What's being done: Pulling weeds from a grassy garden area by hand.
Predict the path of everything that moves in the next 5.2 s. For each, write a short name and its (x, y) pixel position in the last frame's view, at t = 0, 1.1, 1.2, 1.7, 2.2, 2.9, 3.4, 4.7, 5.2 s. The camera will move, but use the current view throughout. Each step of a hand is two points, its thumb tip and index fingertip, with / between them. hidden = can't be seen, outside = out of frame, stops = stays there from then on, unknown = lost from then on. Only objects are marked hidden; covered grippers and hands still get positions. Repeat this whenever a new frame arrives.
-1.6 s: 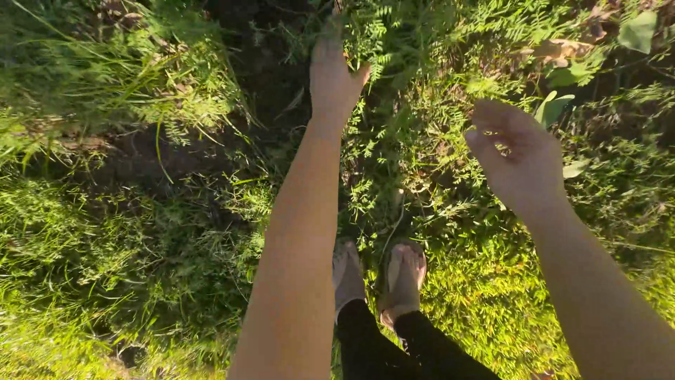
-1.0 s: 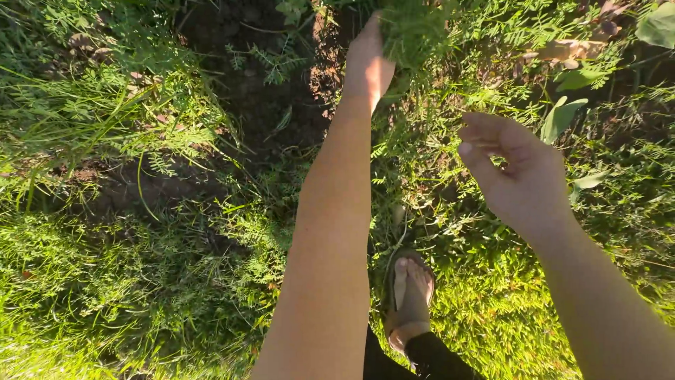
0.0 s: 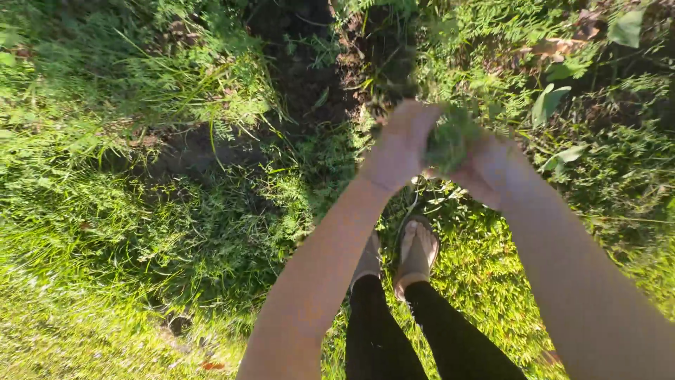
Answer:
feathery green weed bunch: (448, 137) (260, 17) hidden hidden hidden hidden hidden hidden (213, 167)
right hand: (464, 108)/(439, 121) outside/(431, 34) unknown

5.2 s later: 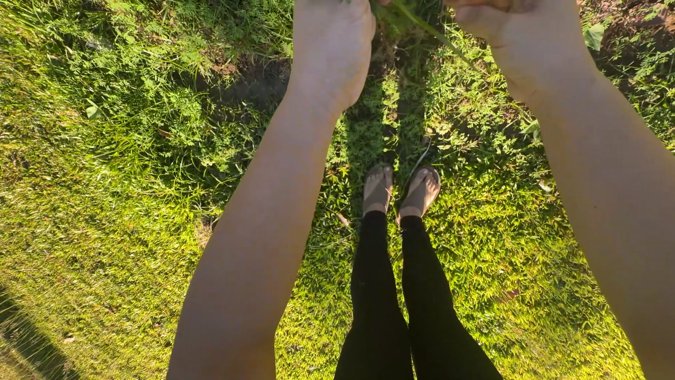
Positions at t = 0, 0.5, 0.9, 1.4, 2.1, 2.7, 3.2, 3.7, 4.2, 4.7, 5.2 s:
feathery green weed bunch: (399, 16) (425, 7) outside (217, 9) (288, 40) (273, 41) (278, 41) (276, 49) (276, 58) (285, 10) outside
leafy weed clump with roots: hidden hidden hidden hidden hidden (366, 2) (370, 4) (373, 11) (384, 28) outside hidden
left hand: outside/(366, 2) outside (385, 19)/(396, 2) (252, 42)/(254, 34) (307, 55)/(311, 52) (279, 47)/(284, 47) (286, 47)/(296, 46) (279, 56)/(289, 56) (288, 61)/(294, 59) (314, 61)/(317, 37) outside
right hand: (456, 21)/outside (397, 41)/(404, 22) (386, 20)/(387, 21) (369, 28)/(372, 23) (360, 43)/(362, 32) outside outside/(370, 5) (384, 4)/(376, 18) (398, 11)/(386, 36) outside outside

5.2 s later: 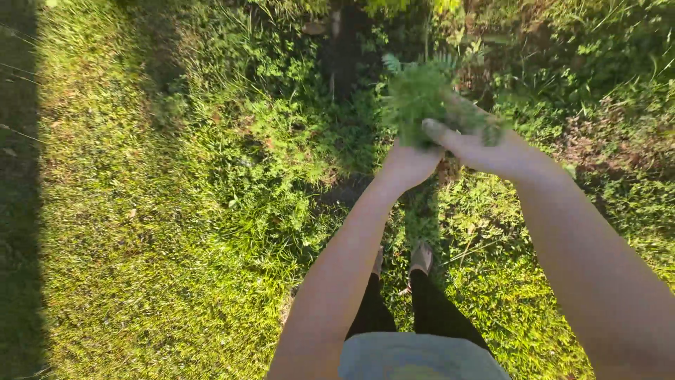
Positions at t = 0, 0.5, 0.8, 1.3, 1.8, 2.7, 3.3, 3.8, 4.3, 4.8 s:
feathery green weed bunch: (422, 97) (380, 54) (376, 77) (368, 113) (343, 186) (119, 364) (88, 298) (79, 226) hidden hidden
left hand: (451, 150)/(449, 139) (436, 111)/(432, 101) (435, 140)/(419, 111) (428, 152)/(420, 135) (367, 199)/(361, 186) (141, 364)/(142, 355) (112, 314)/(108, 300) (90, 245)/(72, 230) (96, 226)/(98, 217) (139, 210)/(145, 215)
right hand: (431, 130)/(435, 90) (459, 145)/(458, 120) (446, 144)/(437, 129) (446, 132)/(444, 126) (393, 158)/(392, 139) (287, 264)/(301, 240) (214, 242)/(227, 226) (152, 230)/(173, 213) (217, 300)/(243, 290) (263, 368)/(292, 366)

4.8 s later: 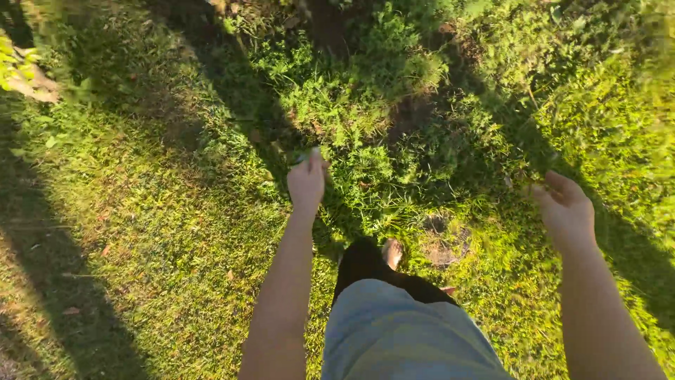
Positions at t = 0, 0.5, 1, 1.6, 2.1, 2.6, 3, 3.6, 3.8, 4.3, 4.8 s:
small green weed sprig: hidden hidden hidden hidden hidden (428, 34) (427, 39) (453, 22) (451, 26) (429, 33) (430, 38)
left hand: (325, 154)/(326, 165) (361, 105)/(358, 113) (411, 71)/(406, 74) (449, 34)/(444, 37) (437, 51)/(434, 51) (433, 48)/(431, 46) (435, 48)/(434, 46) (452, 45)/(443, 41) (460, 42)/(446, 32) (431, 38)/(432, 42) (433, 42)/(434, 45)
right hand: (537, 189)/(553, 176) (650, 181)/(664, 172) (663, 8)/(667, 2) outside (457, 48)/(456, 45) (425, 46)/(423, 36) (425, 44)/(422, 42) (450, 18)/(449, 23) (451, 28)/(443, 34) (446, 44)/(449, 38) (432, 34)/(431, 33)

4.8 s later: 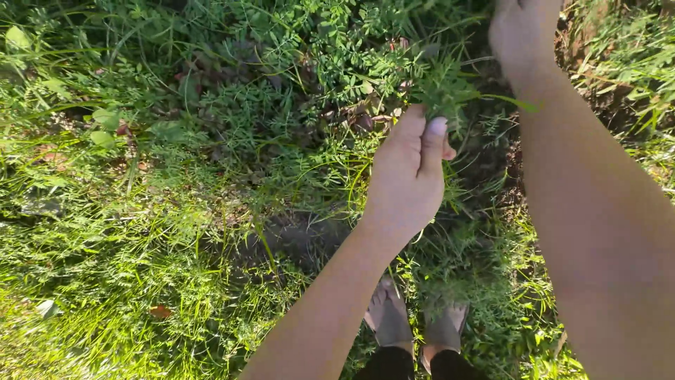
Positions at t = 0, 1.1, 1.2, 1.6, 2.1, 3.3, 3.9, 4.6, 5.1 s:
small green weed sprig: (443, 90) (472, 140) (477, 149) (551, 159) hidden hidden hidden hidden hidden
long-bladed grass weed clump: (506, 11) outside (624, 107) outside hidden hidden outside outside outside
left hand: (438, 120)/(442, 120) (478, 168)/(480, 165) (484, 181)/(486, 192) (557, 214)/(538, 216) unknown
right hand: outside outside/(673, 76) (619, 129)/(612, 110) outside unknown

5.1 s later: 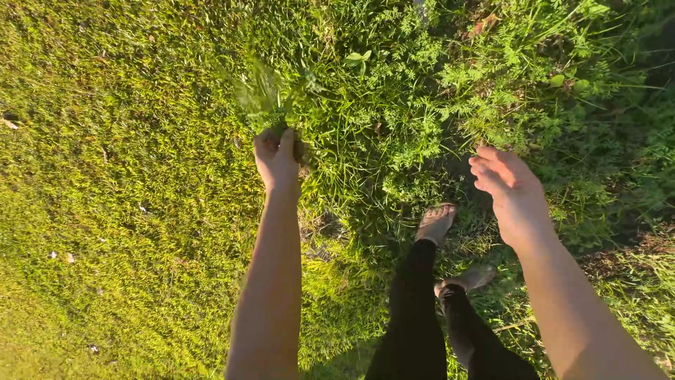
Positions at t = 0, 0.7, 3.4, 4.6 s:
bushy weed with soil root ball: hidden hidden (669, 217) outside
left hand: (287, 131)/(278, 129) (529, 122)/(523, 100) (638, 219)/(646, 218) outside
right hand: (483, 169)/(481, 153) (628, 171)/(644, 148) outside outside

